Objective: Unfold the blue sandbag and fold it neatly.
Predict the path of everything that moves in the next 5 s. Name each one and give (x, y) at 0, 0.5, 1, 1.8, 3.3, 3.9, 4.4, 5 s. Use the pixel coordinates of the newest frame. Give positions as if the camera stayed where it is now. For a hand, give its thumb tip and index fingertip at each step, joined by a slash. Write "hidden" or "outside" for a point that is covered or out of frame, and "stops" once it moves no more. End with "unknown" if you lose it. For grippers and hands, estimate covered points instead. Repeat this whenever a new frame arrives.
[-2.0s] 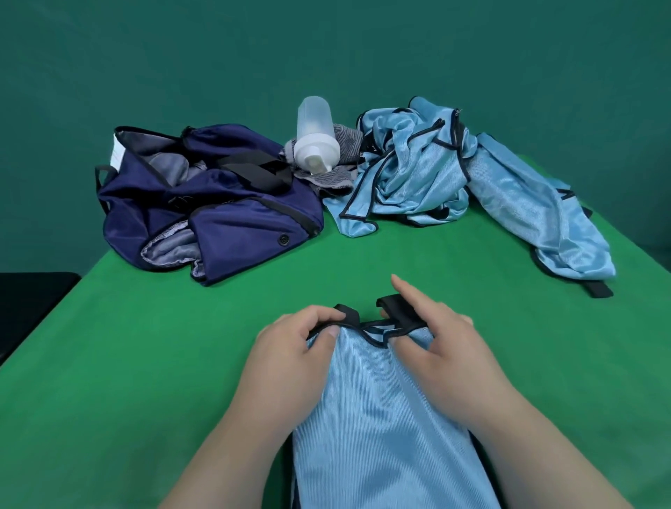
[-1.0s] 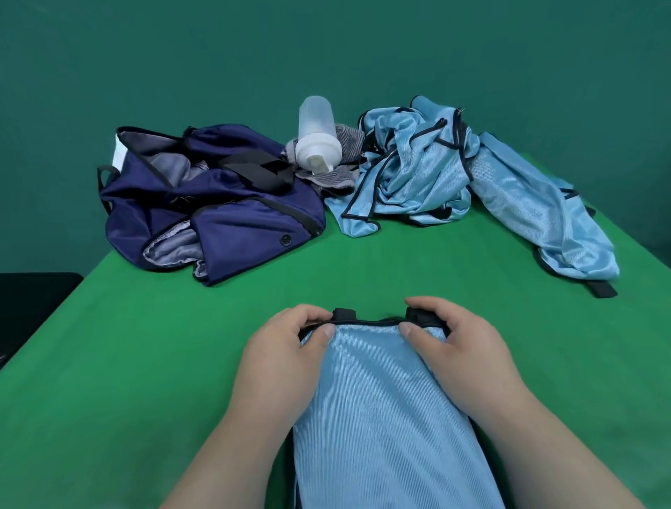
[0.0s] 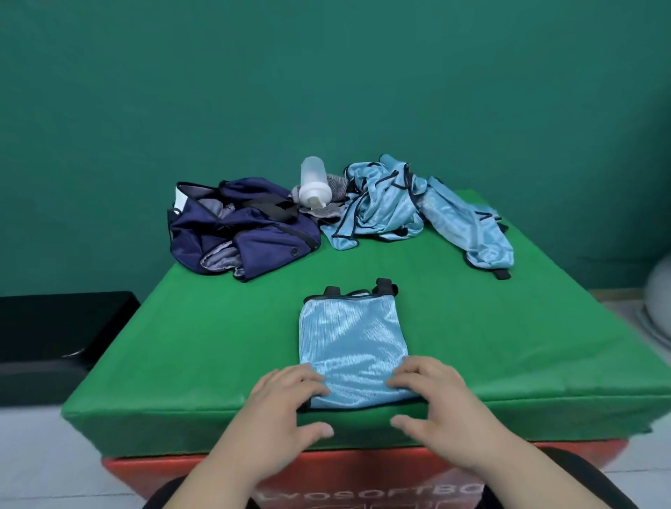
light blue black-trimmed sandbag: (353, 346) (355, 343) (356, 340) (351, 338) (350, 334) (275, 317) (221, 301) (223, 301)
left hand: (341, 433)/(336, 389) (316, 377)/(322, 365) (313, 318)/(305, 300) (339, 336)/(346, 319) (337, 342)/(337, 311) (252, 326)/(261, 300) (190, 309)/(202, 286) (189, 326)/(191, 295)
right hand: (390, 422)/(382, 386) (408, 369)/(411, 374) (387, 310)/(387, 303) (355, 337)/(362, 324) (354, 358)/(364, 312) (270, 347)/(283, 300) (211, 328)/(227, 286) (239, 329)/(256, 279)

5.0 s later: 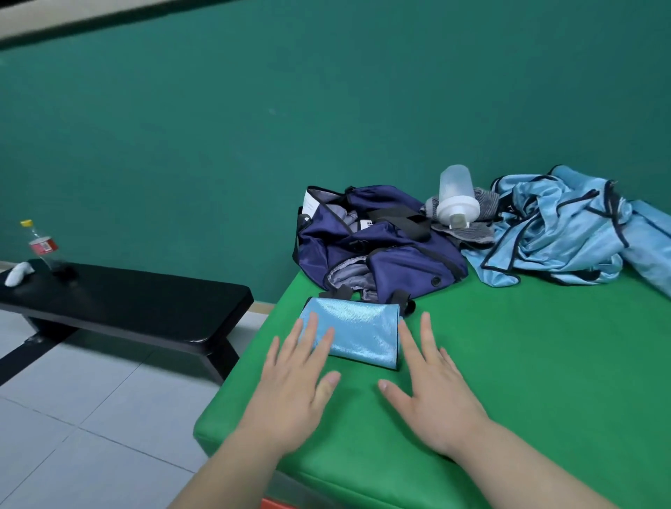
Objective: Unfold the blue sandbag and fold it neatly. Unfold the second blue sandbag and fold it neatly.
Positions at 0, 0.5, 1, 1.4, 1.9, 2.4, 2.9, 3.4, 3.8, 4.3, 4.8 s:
light blue black-trimmed sandbag: (650, 241) (650, 241) outside outside outside outside outside (643, 363) (652, 361) (642, 370) (636, 391)
left hand: (333, 371)/(329, 324) (527, 385)/(500, 328) (625, 357)/(590, 313) (634, 362)/(597, 322) outside/(668, 411) (622, 455)/(603, 417) (602, 407)/(591, 413) (474, 381)/(501, 392) (543, 414)/(564, 420) (516, 409)/(519, 372) (548, 412)/(557, 389)
right hand: (379, 378)/(402, 317) (559, 398)/(575, 333) outside outside outside/(652, 448) outside outside/(665, 390) (641, 434)/(626, 389) (620, 440)/(629, 448) (636, 453)/(619, 433) (654, 425)/(634, 430)

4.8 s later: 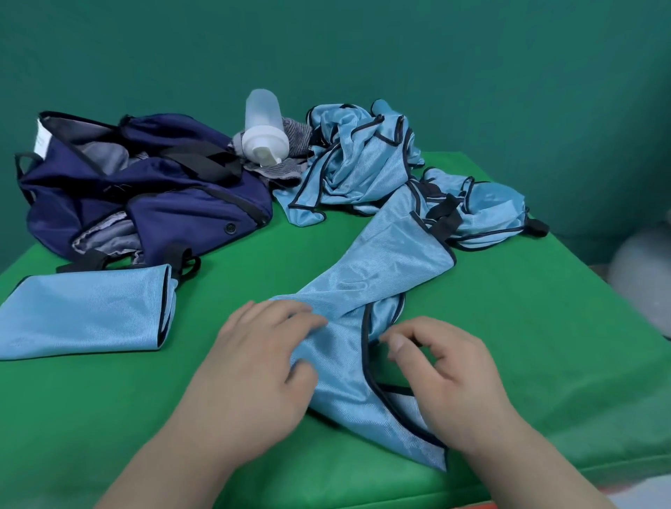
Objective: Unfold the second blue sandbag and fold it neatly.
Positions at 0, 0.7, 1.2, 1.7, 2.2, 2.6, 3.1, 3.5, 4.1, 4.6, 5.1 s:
light blue black-trimmed sandbag: (346, 320) (342, 305) (340, 336) (356, 355) (350, 385) (335, 401) (350, 407) (353, 422) (355, 422) (346, 420) (370, 463)
left hand: (305, 356)/(326, 325) (288, 392)/(291, 391) (247, 384)/(269, 385) (340, 371)/(333, 350) (331, 346)/(328, 334) (334, 338)/(337, 332) (351, 365)/(378, 342) (353, 363)/(370, 353) (353, 337)/(365, 327) (348, 317)/(350, 256) (377, 303)/(388, 295)
right hand: (392, 341)/(381, 349) (375, 351)/(360, 320) (362, 364)/(369, 362) (402, 334)/(393, 339) (396, 336)/(386, 332) (365, 388)/(346, 374) (401, 315)/(396, 294) (377, 361)/(371, 345) (392, 297)/(401, 303) (372, 331)/(367, 326) (442, 297)/(434, 304)

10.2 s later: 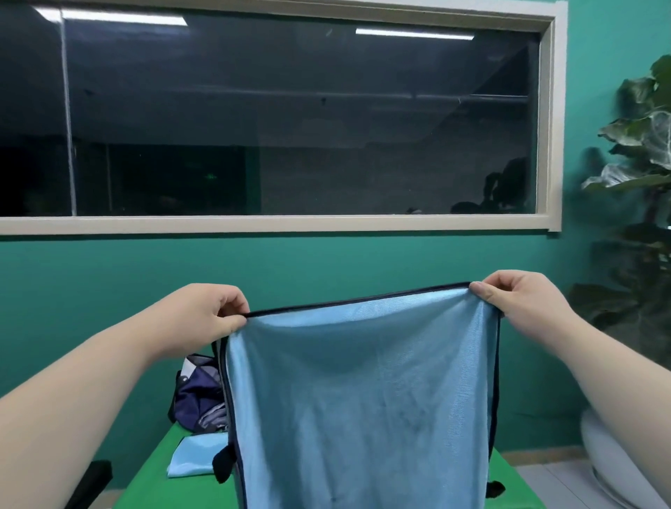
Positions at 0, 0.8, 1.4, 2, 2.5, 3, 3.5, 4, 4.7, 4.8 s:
light blue black-trimmed sandbag: (362, 420) (343, 420) (330, 318) (348, 332) (348, 479) (348, 484) (344, 479) (345, 483) (351, 472) (351, 474)
left hand: (244, 319)/(244, 321) (233, 329)/(237, 331) (253, 243)/(258, 241) (254, 298)/(257, 297) (234, 457)/(237, 458) (259, 432)/(261, 432) (273, 404)/(278, 405) (281, 420)/(280, 420) (320, 463)/(319, 458) (316, 466)/(314, 461)
right hand: (469, 284)/(477, 300) (438, 319)/(443, 316) (401, 236)/(401, 235) (436, 290)/(437, 286) (455, 434)/(455, 429) (425, 418)/(436, 424) (405, 398)/(405, 401) (397, 413)/(400, 414) (399, 456)/(399, 440) (402, 457)/(401, 440)

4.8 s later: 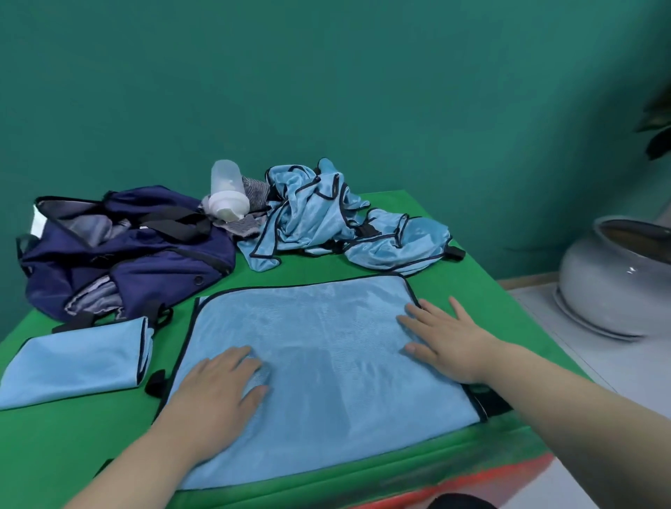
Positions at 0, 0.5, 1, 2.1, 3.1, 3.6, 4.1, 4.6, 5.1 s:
light blue black-trimmed sandbag: (325, 373) (308, 366) (298, 378) (310, 383) (313, 460) (311, 393) (305, 393) (303, 393) (280, 414)
left hand: (262, 384)/(266, 356) (178, 486)/(189, 447) outside/(188, 463) (127, 506)/(153, 481) (90, 507)/(91, 504) (170, 362)/(163, 336) (251, 432)/(252, 372) (197, 482)/(200, 444) (181, 502)/(176, 458)
right hand: (405, 345)/(400, 313) (280, 442)/(274, 390) (268, 474)/(263, 414) (486, 422)/(481, 419) (514, 403)/(514, 400) (430, 323)/(428, 302) (364, 383)/(365, 335) (328, 383)/(325, 339) (205, 380)/(175, 375)

